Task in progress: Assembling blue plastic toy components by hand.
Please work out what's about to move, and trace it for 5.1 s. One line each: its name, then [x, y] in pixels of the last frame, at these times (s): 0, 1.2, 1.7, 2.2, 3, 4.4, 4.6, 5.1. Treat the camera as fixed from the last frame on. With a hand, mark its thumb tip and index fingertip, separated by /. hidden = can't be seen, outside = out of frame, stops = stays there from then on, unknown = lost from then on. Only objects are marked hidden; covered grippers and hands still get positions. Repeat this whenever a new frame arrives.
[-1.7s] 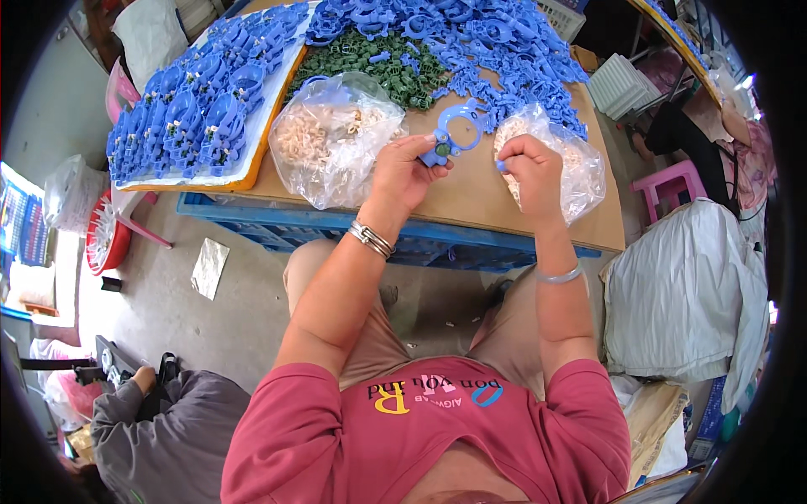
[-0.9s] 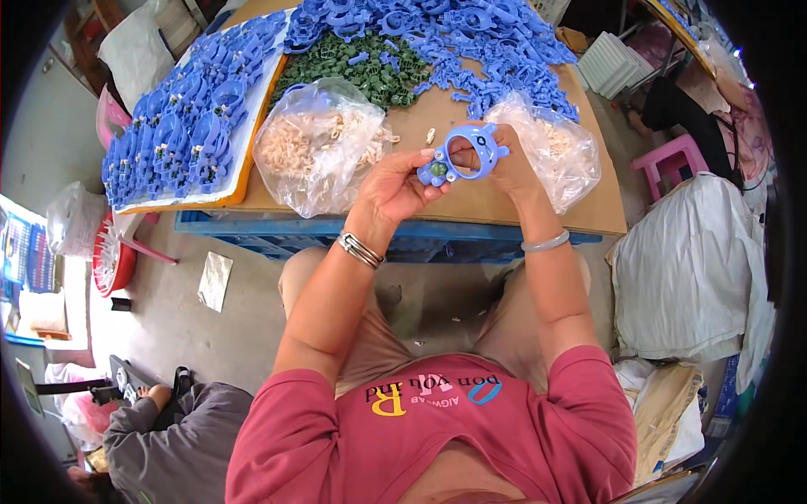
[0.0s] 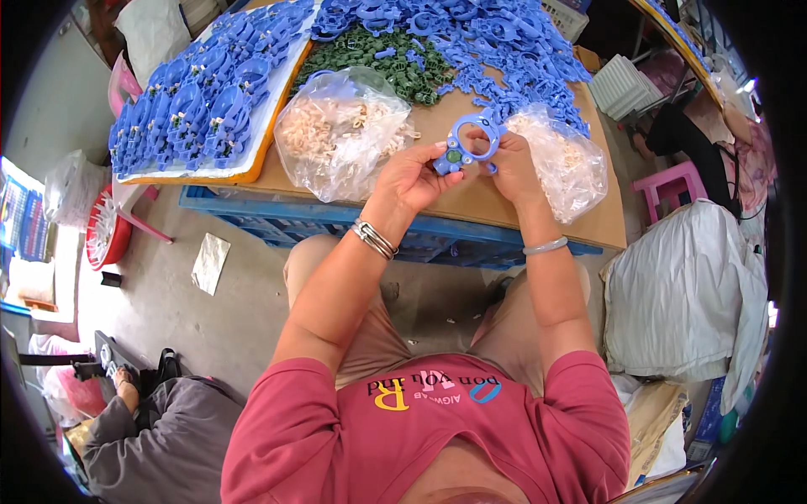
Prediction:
blue ring-shaped toy body with green insert: [468, 142] [449, 127] [458, 130] [466, 126] [471, 128] [448, 123] stops
small blue toy lever: [490, 166] [480, 151] [475, 143] [472, 141] [475, 144] [469, 147] stops
left hand: [440, 144]/[446, 145] [428, 134]/[430, 132] [438, 138]/[441, 137] [444, 137]/[451, 132] [448, 141]/[452, 134] [425, 131]/[427, 129] [431, 133]/[434, 132] [431, 131]/[435, 130]

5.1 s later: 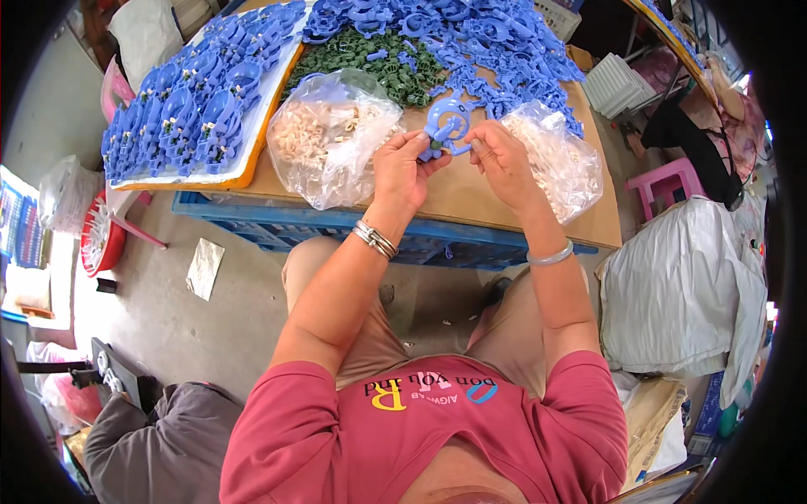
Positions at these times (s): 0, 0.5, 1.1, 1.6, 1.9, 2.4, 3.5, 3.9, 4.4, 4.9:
blue ring-shaped toy body with green insert: [445, 127] [448, 125] [452, 125] [464, 131] [442, 117] [426, 110] [458, 137] [447, 127] [440, 122] [450, 126]
small blue toy lever: [459, 149] [460, 140] [461, 139] [465, 150] [464, 202] [458, 213] [475, 175] [482, 162] [476, 147] [465, 151]
left hand: [423, 133]/[427, 131] [428, 133]/[431, 130] [429, 135]/[435, 130] [438, 143]/[445, 138] [422, 134]/[425, 128] [405, 129]/[411, 124] [437, 149]/[441, 147] [431, 141]/[432, 139] [424, 139]/[430, 129] [433, 141]/[439, 130]
right hand: [476, 142]/[469, 141] [470, 140]/[466, 130] [469, 147]/[471, 127] [475, 148]/[487, 131] [461, 133]/[468, 118] [465, 218]/[457, 206] [473, 152]/[469, 149] [475, 144]/[471, 137] [480, 152]/[470, 137] [478, 152]/[474, 146]

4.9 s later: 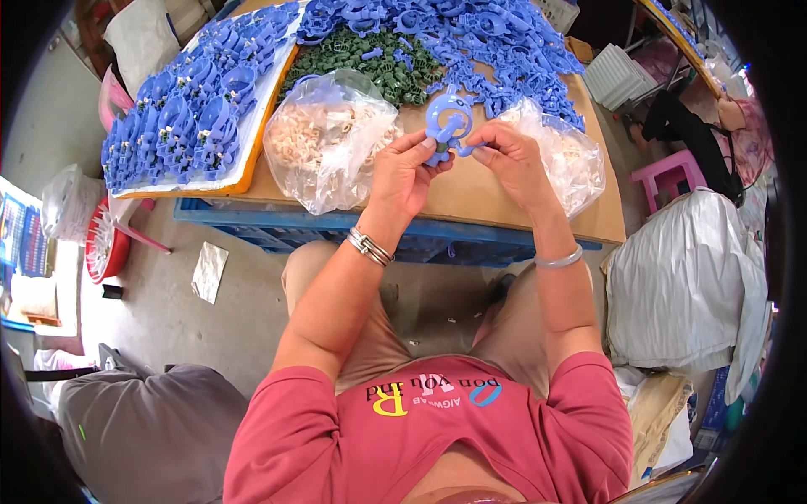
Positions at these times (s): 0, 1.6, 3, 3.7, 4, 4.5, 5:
blue ring-shaped toy body with green insert: [448, 125] [457, 123] [475, 143] [462, 124] [410, 86] [165, 27] [251, 2]
small blue toy lever: [464, 150] [469, 140] [479, 166] [481, 140] [438, 102] hidden hidden
left hand: [430, 141]/[436, 129] [437, 142]/[443, 128] [439, 157]/[447, 137] [436, 143]/[449, 133] [389, 117]/[400, 99] [164, 43]/[163, 39] [238, 7]/[236, 9]
right hand: [476, 151]/[472, 145] [472, 148]/[465, 146] [477, 183]/[468, 140] [484, 154]/[467, 125] [486, 148]/[474, 131] [459, 199]/[454, 188] [453, 212]/[450, 200]

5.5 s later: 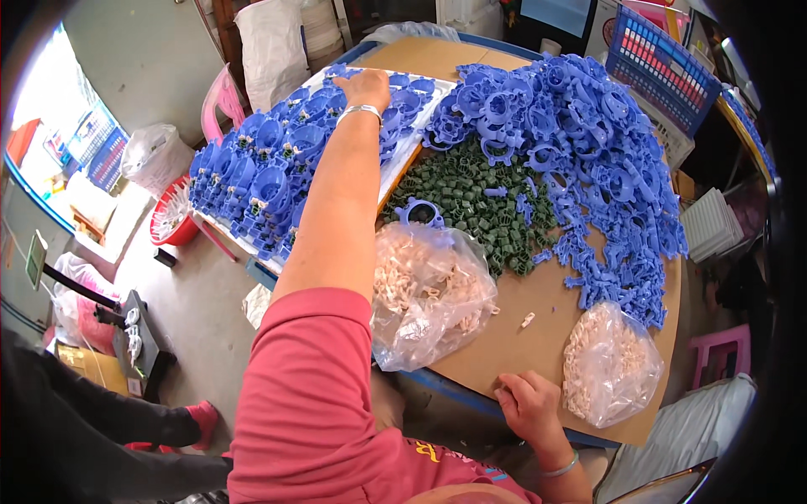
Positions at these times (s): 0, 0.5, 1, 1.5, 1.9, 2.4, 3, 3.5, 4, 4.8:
blue ring-shaped toy body: hidden hidden hidden hidden [544, 153] [558, 258] [509, 325] [497, 319] [496, 315] [521, 334]
small dark green insert: hidden hidden hidden hidden hidden hidden hidden hidden [523, 252] [517, 370]
left hand: [372, 86]/[374, 85] [358, 51]/[360, 46] [532, 359]/[542, 344] [525, 337]/[532, 332] [515, 340]/[522, 334] [515, 310]/[526, 291] [487, 301]/[518, 309] [469, 291]/[504, 300] [465, 288]/[503, 297] [493, 296]/[527, 321]
right hand: [502, 391]/[506, 381] [502, 386]/[504, 380] [510, 376]/[511, 369] [555, 193]/[552, 179] [555, 166]/[553, 149] [569, 269]/[564, 264] [576, 311]/[576, 299] [546, 251]/[539, 242] [533, 258]/[528, 249] [528, 378]/[531, 376]

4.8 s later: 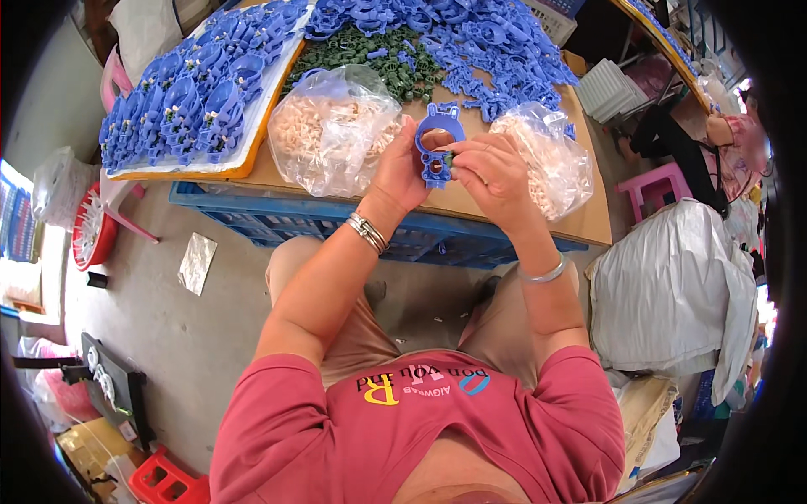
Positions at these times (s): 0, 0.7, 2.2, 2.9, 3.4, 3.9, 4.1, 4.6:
left hand: [400, 117]/[439, 128] [409, 119]/[440, 113] [413, 118]/[448, 124] [410, 114]/[444, 119] [416, 119]/[450, 128] [414, 114]/[447, 120] [416, 113]/[451, 118] [415, 112]/[446, 109]
right hand: [462, 167]/[463, 159] [448, 169]/[455, 160] [457, 161]/[457, 153] [459, 169]/[459, 165] [458, 177]/[455, 174] [458, 166]/[464, 151] [452, 166]/[461, 150] [446, 160]/[478, 125]

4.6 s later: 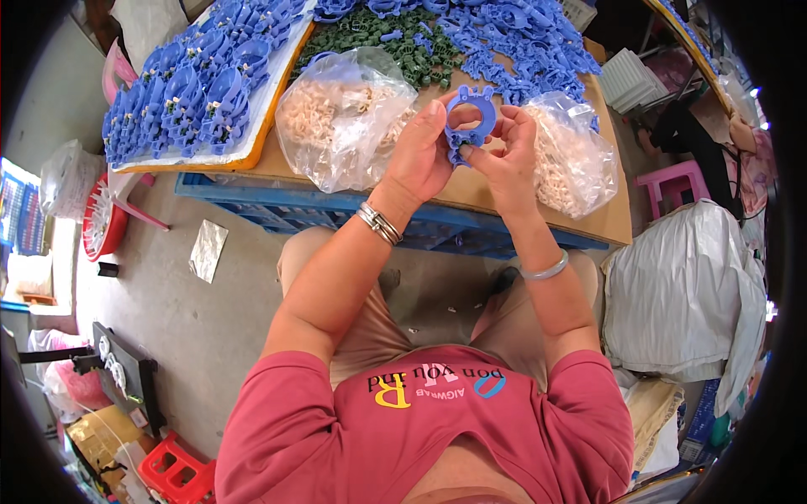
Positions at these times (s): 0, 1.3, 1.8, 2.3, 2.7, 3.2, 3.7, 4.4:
blue ring-shaped toy body: [468, 123] [483, 140] [426, 105] [417, 90] [435, 95] [401, 74] [389, 74] [433, 88]
small dark green insert: [463, 150] [474, 166] [419, 132] [420, 116] [437, 118] [403, 97] [389, 98] [429, 112]
small blue toy lever: hidden [467, 92] [467, 92] [489, 107] [508, 120] [496, 140] [485, 157] [485, 157]
left hand: [433, 99]/[466, 96] [470, 164]/[475, 151] [416, 126]/[418, 114] [414, 118]/[419, 94] [418, 107]/[429, 99] [389, 93]/[394, 79] [375, 94]/[380, 78] [409, 101]/[427, 89]
right hand: [466, 150]/[499, 113] [500, 131]/[495, 125] [506, 114]/[503, 111] [469, 90]/[467, 86] [520, 107]/[508, 103] [479, 145]/[477, 138] [480, 127]/[477, 121] [483, 124]/[484, 120]

